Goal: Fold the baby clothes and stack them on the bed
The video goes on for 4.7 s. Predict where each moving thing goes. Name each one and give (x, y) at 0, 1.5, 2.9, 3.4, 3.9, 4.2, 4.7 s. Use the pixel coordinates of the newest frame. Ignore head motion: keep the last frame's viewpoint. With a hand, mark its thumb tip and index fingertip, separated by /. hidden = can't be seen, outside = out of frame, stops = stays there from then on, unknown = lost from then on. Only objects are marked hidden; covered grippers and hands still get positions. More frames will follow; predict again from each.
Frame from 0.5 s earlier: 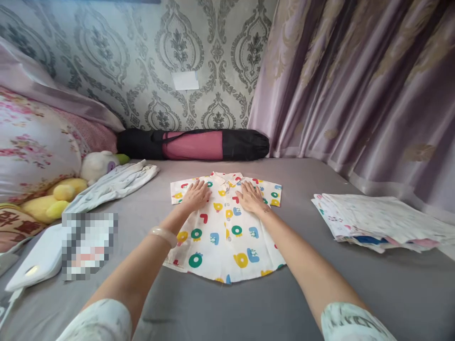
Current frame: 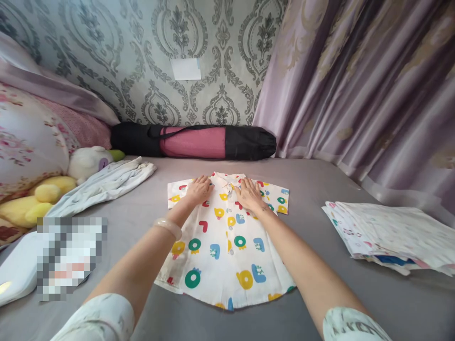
white baby shirt with colorful letters: (226, 232) (226, 232) (236, 231) (229, 230) (229, 236) (226, 235) (227, 239)
left hand: (212, 185)/(211, 184) (214, 273)/(212, 241) unknown
right hand: (237, 186)/(241, 180) (221, 274)/(217, 247) (281, 250)/(281, 254) (277, 253)/(279, 255) (272, 254)/(270, 252) (269, 262)/(260, 253) (258, 255)/(251, 256)

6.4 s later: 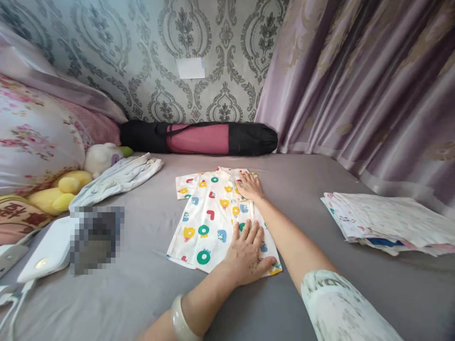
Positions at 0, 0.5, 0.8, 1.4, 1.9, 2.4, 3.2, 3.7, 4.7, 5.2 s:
left hand: (278, 261)/(267, 230) (247, 228)/(235, 211) (235, 218)/(226, 207) (117, 242)/(99, 237) (120, 240)/(102, 243) (224, 232)/(223, 218) (241, 240)/(232, 219) (235, 235)/(227, 218) (227, 230)/(217, 215) (225, 230)/(216, 216)
right hand: (238, 181)/(241, 174) (230, 183)/(229, 176) (235, 178)/(234, 172) (263, 202)/(259, 190) (263, 202)/(260, 190) (259, 201)/(255, 191) (234, 184)/(235, 177) (237, 178)/(243, 172) (241, 188)/(245, 180) (246, 208)/(249, 196)

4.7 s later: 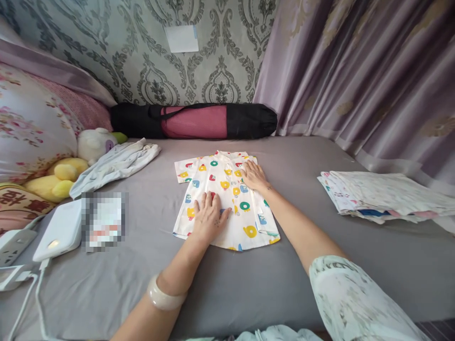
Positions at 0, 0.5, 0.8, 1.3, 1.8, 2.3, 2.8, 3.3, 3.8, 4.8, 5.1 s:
white baby shirt with colorful letters: (225, 197) (225, 197) (225, 197) (225, 197) (225, 197) (223, 202) (218, 204) (221, 201) (225, 203) (236, 201) (235, 201)
left hand: (229, 209)/(218, 197) (227, 209)/(218, 197) (227, 210)/(218, 198) (225, 209)/(219, 197) (204, 202)/(196, 194) (190, 197)/(185, 199) (189, 200)/(186, 205) (192, 204)/(186, 207) (199, 200)/(197, 199) (214, 211)/(217, 201) (217, 211)/(218, 199)
right hand: (241, 170)/(244, 163) (246, 189)/(249, 178) (247, 196)/(250, 183) (246, 215)/(247, 197) (243, 195)/(243, 200) (227, 175)/(230, 171) (204, 167)/(204, 166) unknown

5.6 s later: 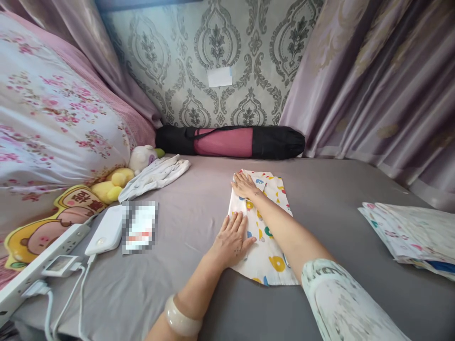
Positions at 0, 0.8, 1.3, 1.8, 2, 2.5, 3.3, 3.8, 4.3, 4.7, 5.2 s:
left hand: (254, 239)/(247, 218) (249, 230)/(247, 216) (251, 235)/(248, 220) (245, 234)/(245, 220) (242, 227)/(243, 218) (222, 221)/(228, 215) (213, 216)/(219, 206) (211, 213)/(217, 204) (230, 216)/(233, 207) (254, 241)/(248, 221) (266, 288)/(261, 250)
right hand: (232, 182)/(235, 175) (235, 178)/(237, 171) (236, 177)/(239, 171) (241, 184)/(242, 177) (240, 182)/(241, 175) (233, 181)/(234, 175) (226, 209)/(231, 195) (223, 227)/(227, 210) (244, 233)/(244, 214) (272, 234)/(273, 216) (269, 283)/(259, 252)

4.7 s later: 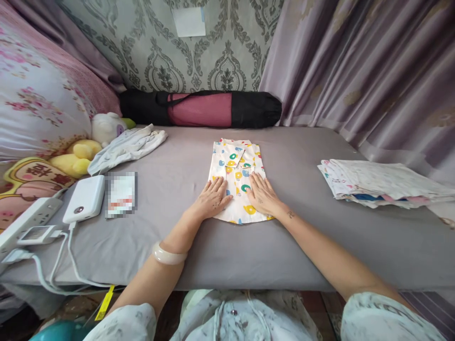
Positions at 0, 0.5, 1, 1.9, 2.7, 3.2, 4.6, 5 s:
white baby shirt with colorful letters: (237, 180) (237, 180) (237, 180) (239, 181) (238, 171) stops
left hand: (231, 196)/(227, 182) (239, 225)/(237, 202) (227, 220)/(230, 217) (210, 204)/(216, 201) (210, 189)/(203, 194) (237, 201)/(239, 188) (228, 185)/(224, 173) (228, 185)/(230, 172)
right hand: (247, 189)/(249, 176) (242, 221)/(235, 202) (255, 225)/(245, 209) (272, 207)/(261, 201) (270, 192)/(272, 197) (242, 205)/(236, 188) (248, 181)/(247, 169) (231, 184)/(229, 172)

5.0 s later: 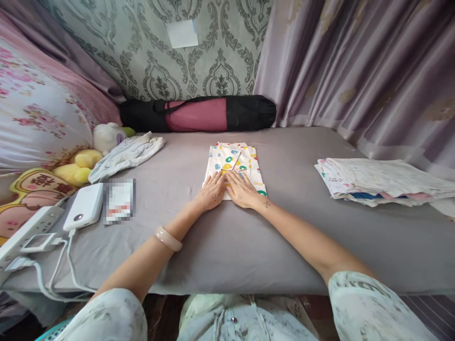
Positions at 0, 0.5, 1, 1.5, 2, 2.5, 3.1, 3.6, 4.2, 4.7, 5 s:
white baby shirt with colorful letters: (234, 172) (234, 172) (234, 172) (233, 169) (234, 169) (239, 195) (240, 188) (237, 180) stops
left hand: (224, 187)/(226, 175) (226, 194)/(227, 182) (229, 199)/(228, 200) (225, 196)/(228, 193) (199, 193)/(216, 185) (198, 223)/(219, 216) (206, 188)/(207, 188) (211, 166)/(214, 169) (212, 168)/(210, 170) (214, 168)/(211, 167) (233, 172)/(229, 162)
right hand: (227, 187)/(225, 174) (233, 186)/(228, 172) (235, 201)/(230, 190) (259, 191)/(244, 184) (268, 191)/(249, 183) (288, 220)/(260, 212) (274, 185)/(268, 181) (262, 167)/(260, 170) (263, 169)/(263, 170) (263, 169)/(262, 169) (238, 173)/(235, 161)

